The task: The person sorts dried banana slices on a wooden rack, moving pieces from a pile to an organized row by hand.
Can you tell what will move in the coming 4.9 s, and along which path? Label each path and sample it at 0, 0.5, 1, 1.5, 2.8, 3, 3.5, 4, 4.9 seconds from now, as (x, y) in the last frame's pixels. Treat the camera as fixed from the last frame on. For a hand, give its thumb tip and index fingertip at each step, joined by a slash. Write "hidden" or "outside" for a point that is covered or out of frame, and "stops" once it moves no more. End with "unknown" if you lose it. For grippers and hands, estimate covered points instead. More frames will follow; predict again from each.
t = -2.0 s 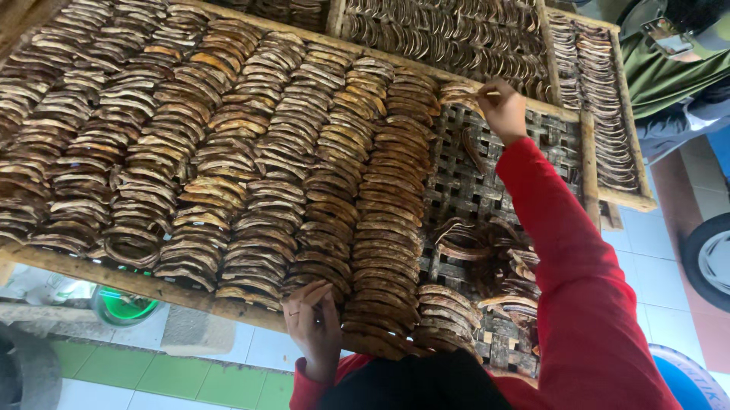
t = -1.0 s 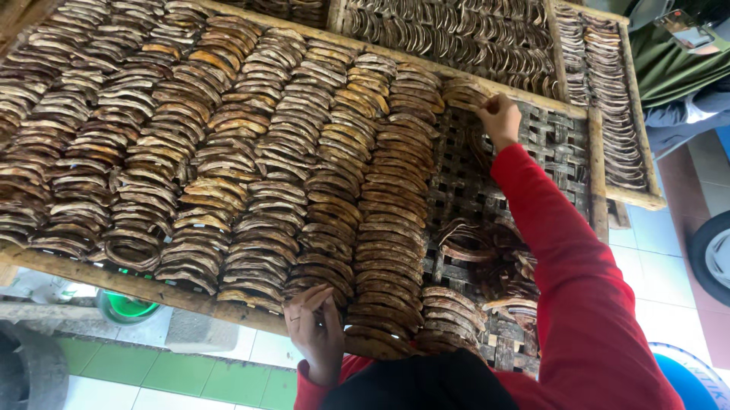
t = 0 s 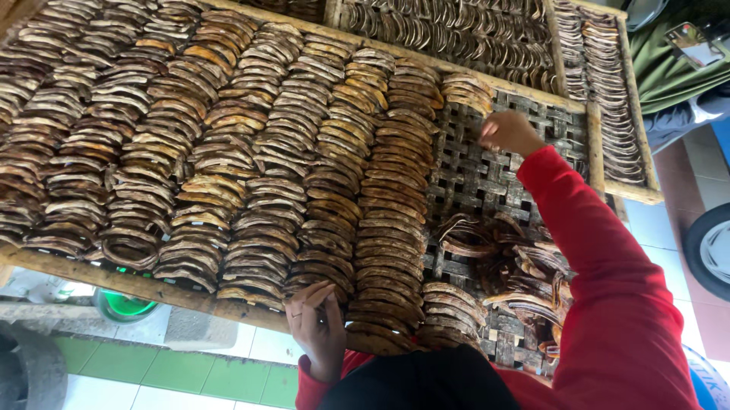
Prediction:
curved brown banana slice: (485, 143) (460, 110) (463, 107) (463, 107) (463, 107) (463, 107) (463, 107) hidden hidden
pale brown dried banana slice: hidden hidden hidden (473, 210) (462, 110) stops
long curved dried banana slice: (467, 248) (467, 248) (467, 248) (467, 248) (467, 248) (467, 248) (466, 245) (469, 121) (466, 121)
right hand: (479, 142)/(483, 133) (471, 112)/(471, 107) (458, 166)/(451, 164) (455, 188)/(450, 186) (480, 110)/(479, 106) (471, 127)/(467, 125) (450, 222)/(447, 208) (492, 111)/(495, 100) (496, 124)/(497, 123)

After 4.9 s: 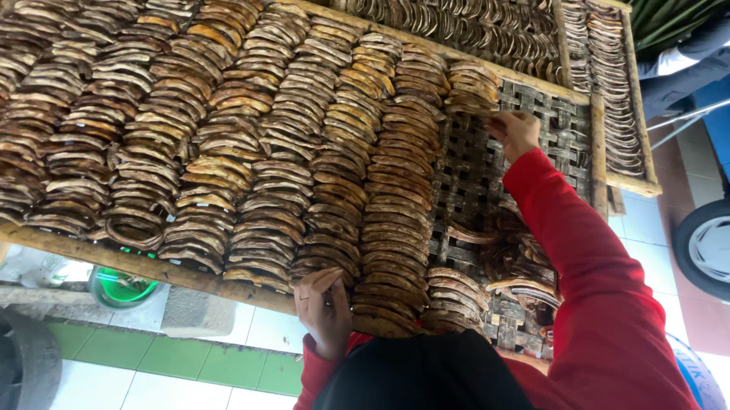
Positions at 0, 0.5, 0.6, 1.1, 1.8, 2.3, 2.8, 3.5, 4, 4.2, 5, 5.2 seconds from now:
reddish-brown dried banana slice: (471, 236) (471, 236) (471, 236) (472, 235) (505, 162) (515, 134) (485, 123) (471, 118) stops
dark striped dried banana slice: hidden hidden hidden hidden hidden (507, 167) (507, 167) (507, 167) (507, 167) (507, 167) (459, 122) (459, 123)
right hand: (500, 114)/(501, 112) (487, 116)/(495, 114) (489, 116)/(500, 114) (464, 215)/(462, 201) (523, 142)/(518, 135) (542, 112)/(541, 101) (508, 95)/(515, 97) (487, 119)/(500, 115) (492, 115)/(500, 113) (503, 134)/(504, 128) (454, 131)/(453, 123) (447, 127)/(451, 119)

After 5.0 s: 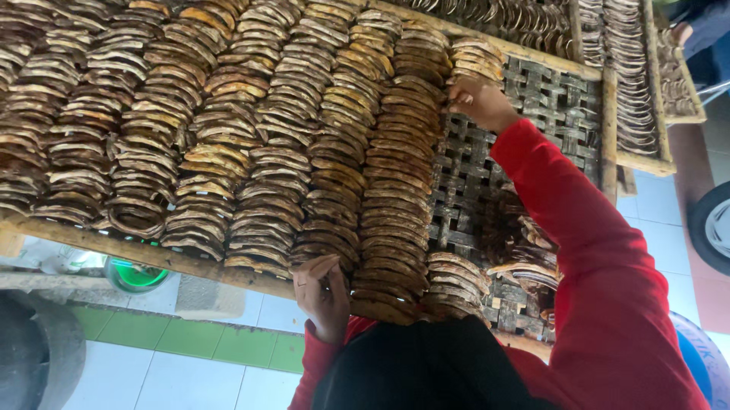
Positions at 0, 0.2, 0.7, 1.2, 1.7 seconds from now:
left hand: (334, 262)/(333, 258) (334, 263)/(334, 259) (347, 256)/(337, 239) (497, 203)/(518, 190) (538, 163)/(536, 165)
right hand: (454, 105)/(454, 96) (447, 101)/(452, 93) (532, 156)/(524, 148) (549, 316)/(549, 305) (591, 229)/(608, 202)

